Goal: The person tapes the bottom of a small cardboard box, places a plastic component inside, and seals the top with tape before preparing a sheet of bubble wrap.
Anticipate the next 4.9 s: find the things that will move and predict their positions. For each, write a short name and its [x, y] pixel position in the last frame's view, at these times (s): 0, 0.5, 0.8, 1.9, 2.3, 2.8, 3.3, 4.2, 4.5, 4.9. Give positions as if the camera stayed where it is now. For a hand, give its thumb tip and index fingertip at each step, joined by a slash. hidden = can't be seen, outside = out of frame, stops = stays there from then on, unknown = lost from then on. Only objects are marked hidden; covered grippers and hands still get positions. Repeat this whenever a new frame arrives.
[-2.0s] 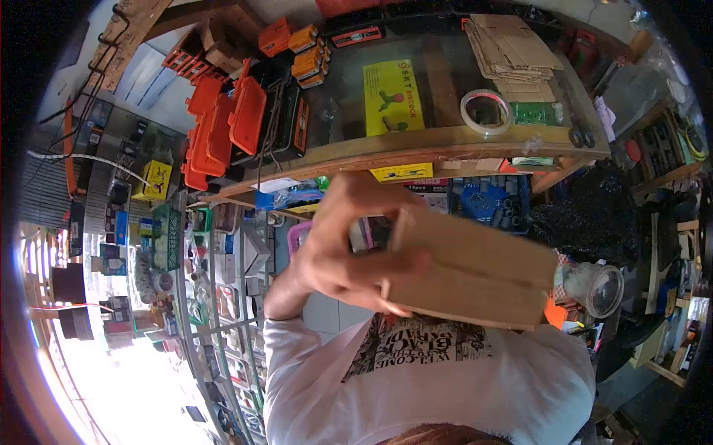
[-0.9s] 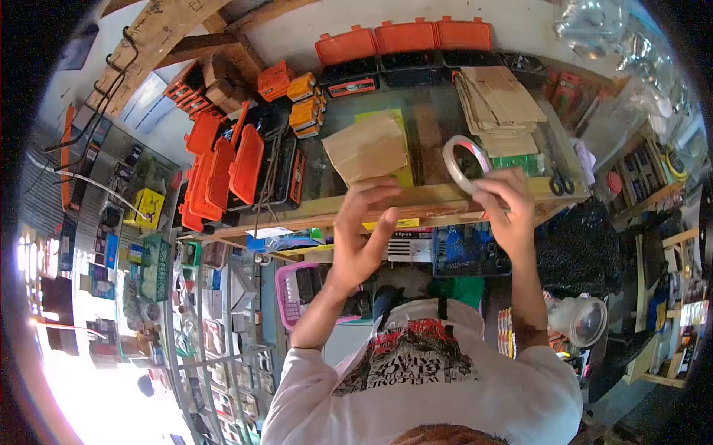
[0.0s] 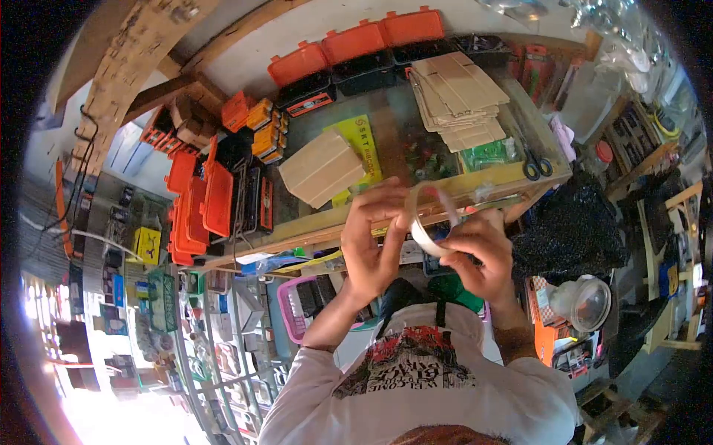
roll of clear tape: [432, 220] [417, 333] [415, 343] [332, 426] outside outside outside outside outside outside
black-handled scissors: [535, 162] [535, 162] [535, 162] [565, 181] [391, 407] outside outside [360, 429] [363, 416] [383, 397]
left hand: [405, 218]/[399, 210] [417, 316]/[415, 308] [413, 330]/[409, 321] [338, 397]/[331, 393] [331, 423]/[322, 420] [326, 435]/[317, 432] [324, 436]/[315, 432] [342, 440]/[321, 415] [339, 438]/[320, 420] [340, 425]/[324, 413]
right hand: [435, 263]/[444, 246] [406, 361]/[411, 349] [462, 322]/[458, 313] [565, 182]/[577, 159] [390, 420]/[381, 395] outside outside/[359, 444] [372, 440]/[356, 426] [374, 435]/[365, 415] [389, 416]/[387, 392]

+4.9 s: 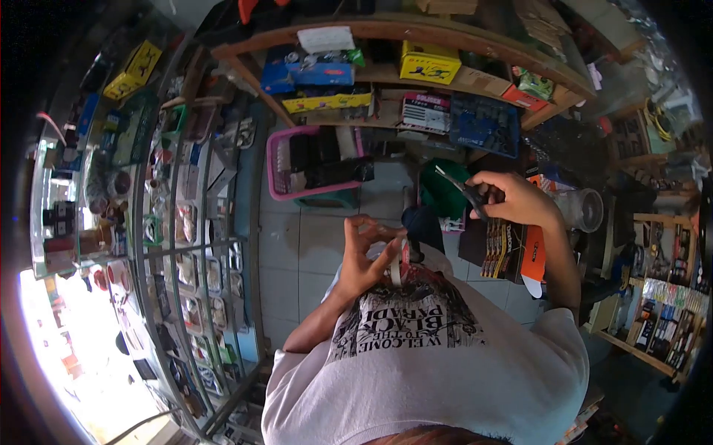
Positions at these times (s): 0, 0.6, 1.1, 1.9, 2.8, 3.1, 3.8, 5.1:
roll of clear tape: [399, 260] [413, 253] [393, 225] [328, 212] [327, 262] [327, 281] [366, 301] [370, 307]
black-handled scissors: [467, 191] [578, 77] hidden hidden hidden hidden hidden hidden
left hand: [395, 242]/[373, 223] [410, 238]/[394, 220] [399, 243]/[371, 214] [375, 236]/[334, 253] [337, 342]/[314, 354] [339, 346]/[310, 365] [388, 338]/[340, 380] [378, 359]/[342, 378]
right hand: [476, 214]/[472, 186] [576, 74]/[580, 75] [549, 49]/[549, 48] [358, 229]/[358, 209] [356, 294]/[364, 290] [355, 303]/[364, 305] [384, 330]/[395, 331] [383, 341]/[406, 337]

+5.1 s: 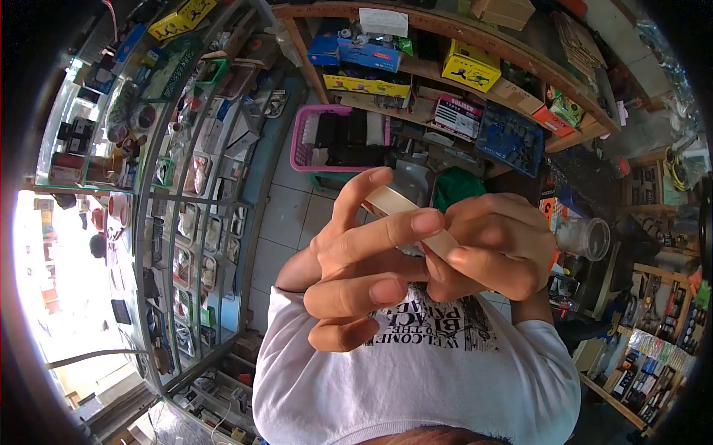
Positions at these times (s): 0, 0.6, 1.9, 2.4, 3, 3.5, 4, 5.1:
roll of clear tape: [413, 226] [403, 211] [402, 196] [407, 205] [398, 202] [395, 200] [395, 166] [499, 66]
left hand: [405, 295]/[364, 307] [380, 293]/[367, 285] [452, 248]/[358, 265] [450, 253]/[356, 266] [456, 252]/[350, 273] [431, 272]/[328, 306] [448, 231]/[333, 207] [510, 108]/[464, 34]
right hand: [414, 275]/[451, 257] [409, 268]/[440, 258] [409, 245]/[445, 239] [413, 258]/[446, 242] [407, 255]/[453, 245] [441, 273]/[449, 221] [425, 188]/[441, 162] [550, 105]/[566, 92]

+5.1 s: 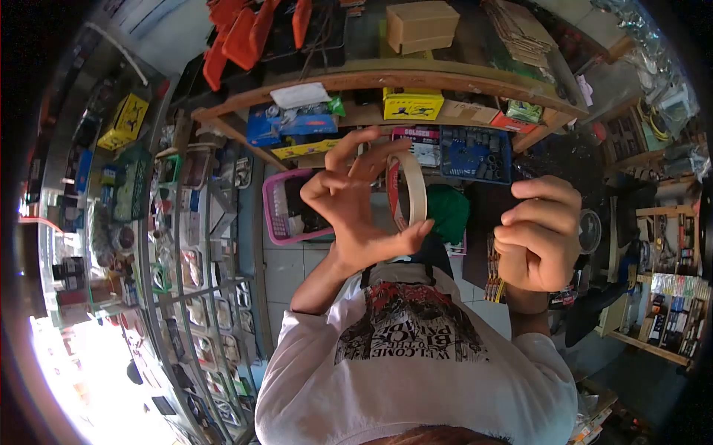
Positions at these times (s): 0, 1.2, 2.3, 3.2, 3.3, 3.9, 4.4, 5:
roll of clear tape: [405, 195] [491, 58] [489, 47] stops
strip of clear tape: hidden hidden [481, 60] outside outside [457, 8] [448, 12] [448, 16]
left hand: [434, 226]/[351, 174] [417, 66]/[416, 57] [476, 64]/[469, 52] [429, 30]/[437, 11] [432, 32]/[440, 12] [429, 35]/[442, 13] [430, 33]/[442, 4] [432, 32]/[444, 16]
right hand: [475, 234]/[494, 217] [512, 80]/[502, 69] [490, 69]/[490, 49] [487, 9]/[477, 3] [485, 11]/[479, 3] [492, 6]/[474, 3] outside/[457, 2] [466, 0]/[455, 7]

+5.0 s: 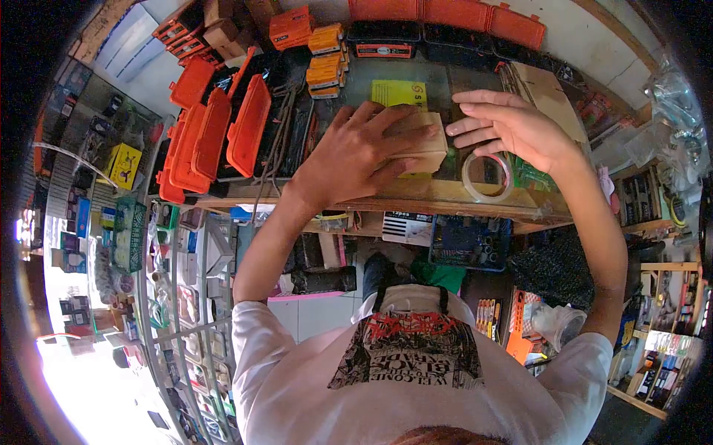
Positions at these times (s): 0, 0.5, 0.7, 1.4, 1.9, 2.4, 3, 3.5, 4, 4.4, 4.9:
small cardboard box: [407, 144] [406, 143] [405, 143] [403, 144] [398, 147] [393, 147] [443, 239] [462, 273] [464, 272] [468, 268] [496, 257]
strip of clear tape: [439, 130] [440, 134] [440, 132] [436, 130] [432, 129] [449, 167] [476, 242] [508, 283] [516, 280] [525, 278] [564, 255]
left hand: [410, 163]/[431, 134] [406, 164]/[427, 137] [405, 165]/[424, 137] [405, 164]/[426, 130] [404, 170]/[421, 133] [400, 168]/[417, 131] [439, 295]/[476, 247] [463, 326]/[502, 287] [469, 334]/[497, 282] [462, 338]/[501, 271] [402, 343]/[404, 274]
right hand: [469, 104]/[454, 104] [447, 130]/[446, 114] [444, 132]/[446, 122] [433, 126]/[446, 138] [432, 127]/[440, 136] [431, 142]/[427, 132] [459, 293]/[467, 250] [489, 325]/[500, 281] [490, 325]/[510, 282] [491, 323]/[533, 279] [547, 303]/[572, 240]

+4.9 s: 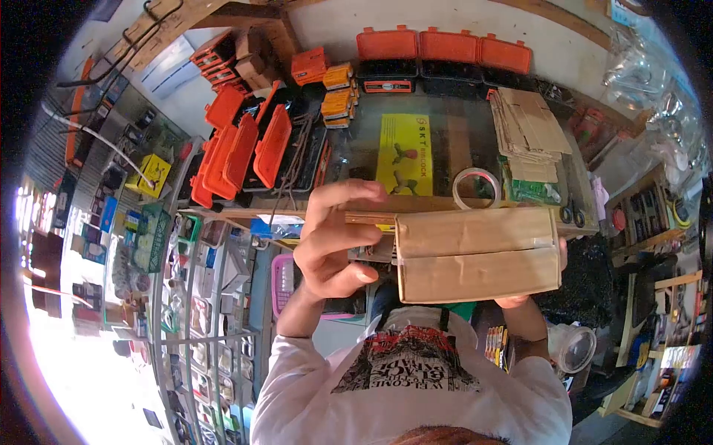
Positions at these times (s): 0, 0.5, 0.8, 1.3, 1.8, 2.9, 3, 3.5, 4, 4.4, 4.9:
small cardboard box: [477, 255] [470, 266] [461, 264] [435, 172] [395, 149] stops
strip of clear tape: [537, 244] [529, 238] [525, 234] hidden hidden hidden hidden hidden hidden hidden hidden
small dark plastic component: hidden hidden hidden hidden hidden hidden hidden hidden hidden [460, 270] [423, 283]
left hand: [372, 294]/[370, 231] [398, 324]/[413, 293] [402, 328]/[416, 284] [411, 242]/[395, 178] [382, 175]/[355, 135] [423, 293]/[423, 281] [439, 283]/[441, 271] [455, 270]/[459, 263] [456, 269]/[460, 263] [437, 264]/[439, 259] [415, 290]/[416, 276]
right hand: [526, 291]/[544, 229] [506, 295]/[528, 227] [507, 294]/[518, 215] [488, 150]/[465, 149] [439, 129]/[423, 162] [485, 277]/[489, 276] [478, 275]/[481, 273] [443, 274]/[456, 263] [439, 275]/[447, 265] [458, 266]/[457, 267] [420, 291]/[423, 288]

